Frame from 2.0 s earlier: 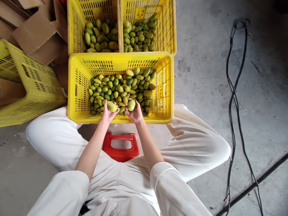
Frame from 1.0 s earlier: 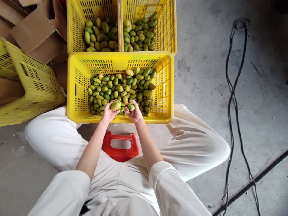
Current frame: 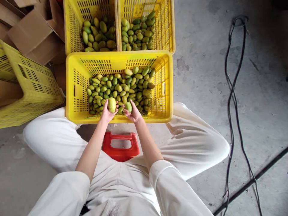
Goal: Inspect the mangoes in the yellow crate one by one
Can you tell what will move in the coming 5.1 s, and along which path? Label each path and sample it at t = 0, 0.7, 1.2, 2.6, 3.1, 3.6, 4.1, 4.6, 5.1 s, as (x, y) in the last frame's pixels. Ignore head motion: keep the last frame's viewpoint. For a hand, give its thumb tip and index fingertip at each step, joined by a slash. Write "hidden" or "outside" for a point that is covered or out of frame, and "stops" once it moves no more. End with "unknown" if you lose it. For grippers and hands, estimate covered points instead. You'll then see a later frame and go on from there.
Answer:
large yellow-green mango: (112, 105) (111, 107) (113, 110) (114, 106) (111, 108) (110, 107) (109, 111) (110, 110) (112, 108)
small green mango: (128, 107) (128, 106) (128, 106) (131, 107) (132, 109) (126, 106) (131, 109) (129, 105) (135, 108)
left hand: (108, 98)/(114, 100) (109, 101)/(113, 99) (115, 103)/(116, 101) (110, 100)/(114, 100) (111, 102)/(111, 100) (104, 100)/(111, 100) (109, 101)/(110, 101) (106, 99)/(111, 103) (111, 101)/(113, 101)
right hand: (130, 97)/(127, 103) (130, 102)/(127, 101) (131, 101)/(128, 100) (129, 102)/(131, 101) (131, 101)/(131, 103) (130, 101)/(129, 100) (129, 101)/(132, 102) (130, 100)/(130, 99) (135, 99)/(134, 102)

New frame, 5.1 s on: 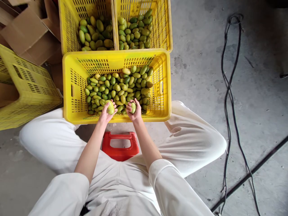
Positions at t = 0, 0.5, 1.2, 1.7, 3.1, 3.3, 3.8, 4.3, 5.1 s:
small green mango: (133, 107) (131, 108) (130, 106) (126, 106) (129, 105) (128, 107) (126, 104) (128, 106) (129, 105)
left hand: (109, 101)/(111, 101) (99, 99)/(107, 103) (107, 101)/(107, 102) (101, 98)/(109, 103) (102, 98)/(106, 101) (101, 100)/(107, 102) (107, 99)/(109, 100) (110, 103)/(109, 103) (104, 101)/(108, 99)
right hand: (133, 98)/(132, 101) (131, 98)/(130, 100) (129, 100)/(130, 98) (130, 101)/(129, 98) (129, 99)/(129, 100) (127, 101)/(129, 100) (127, 102)/(127, 99) (129, 101)/(129, 97) (132, 100)/(130, 100)

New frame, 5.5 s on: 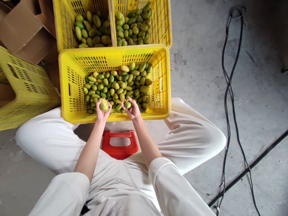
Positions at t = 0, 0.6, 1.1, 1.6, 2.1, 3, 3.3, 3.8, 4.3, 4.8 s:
large yellow-green mango: (104, 105) (106, 108) (109, 103) (108, 106) (106, 110) (108, 108) (109, 109) (111, 106) (109, 109) (109, 109)
left hand: (101, 98)/(104, 99) (107, 99)/(105, 102) (103, 97)/(106, 98) (105, 99)/(105, 100) (106, 98)/(106, 102) (108, 100)/(107, 99) (110, 98)/(109, 100) (105, 98)/(111, 97) (110, 100)/(109, 100) (109, 96)/(108, 102)
right hand: (128, 97)/(129, 98) (127, 98)/(127, 96) (129, 95)/(128, 96) (132, 98)/(131, 95) (122, 102)/(125, 97) (122, 100)/(125, 100) (131, 96)/(130, 96) (125, 97)/(126, 98) (123, 99)/(123, 98) (124, 97)/(125, 99)

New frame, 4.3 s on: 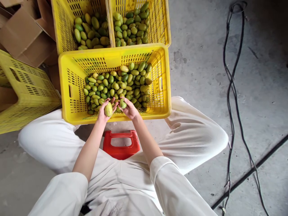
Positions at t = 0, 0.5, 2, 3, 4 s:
large yellow-green mango: (108, 109) (109, 110) (106, 105) (107, 104) (113, 105)
left hand: (109, 100)/(109, 100) (108, 97)/(108, 102) (105, 98)/(108, 100) (102, 96)/(108, 99) (108, 99)/(113, 99)
right hand: (123, 99)/(122, 98) (124, 97)/(125, 99) (129, 94)/(126, 97) (131, 93)/(127, 98) (127, 95)/(126, 97)

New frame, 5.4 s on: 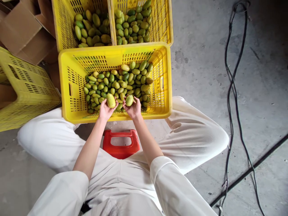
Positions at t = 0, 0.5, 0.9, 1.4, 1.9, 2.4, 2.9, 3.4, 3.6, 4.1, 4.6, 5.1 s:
large yellow-green mango: (111, 101) (109, 103) (109, 106) (113, 105) (112, 107) (92, 58) hidden hidden hidden hidden hidden hidden
small green mango: (130, 101) (129, 101) (129, 103) (138, 39) hidden hidden hidden hidden hidden hidden hidden hidden
left hand: (107, 97)/(111, 96) (107, 97)/(109, 98) (107, 95)/(111, 102) (115, 99)/(117, 107) (108, 98)/(112, 104) (84, 50)/(90, 50) (81, 66)/(84, 69) (89, 104)/(90, 96) (89, 100)/(90, 97) (92, 105)/(91, 99) (105, 98)/(101, 93) (110, 101)/(106, 89)
right hand: (133, 96)/(130, 96) (132, 96)/(129, 97) (131, 100)/(129, 99) (149, 38)/(141, 35) (133, 110)/(131, 112) (133, 108)/(135, 112) (135, 109)/(135, 113) (134, 109)/(135, 113) (141, 105)/(141, 106) (143, 100)/(146, 97) (134, 93)/(137, 92) (136, 94)/(137, 86)

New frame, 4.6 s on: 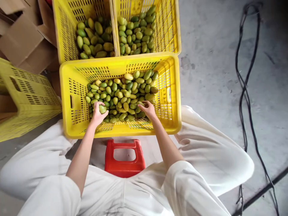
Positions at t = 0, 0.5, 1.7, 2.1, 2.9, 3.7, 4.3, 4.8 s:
plump green mango: (103, 109) (105, 118) (105, 102) (98, 101) (103, 99) (103, 104) (99, 105) (95, 110)
small yellowish olive mango: (144, 106) (142, 113) (144, 106) (148, 102) (147, 103) (143, 102) (145, 100) (150, 102)
left hand: (108, 111)/(103, 106) (113, 126)/(109, 110) (104, 101)/(104, 100) (98, 95)/(100, 95) (100, 96)/(100, 96) (99, 95)/(103, 97) (97, 94)/(101, 96) (101, 96)/(97, 101)
right hand: (138, 104)/(141, 103) (143, 119)/(144, 106) (146, 94)/(136, 98) (141, 101)/(139, 98) (151, 90)/(141, 96) (139, 103)/(141, 97) (143, 96)/(144, 92) (154, 87)/(146, 97)

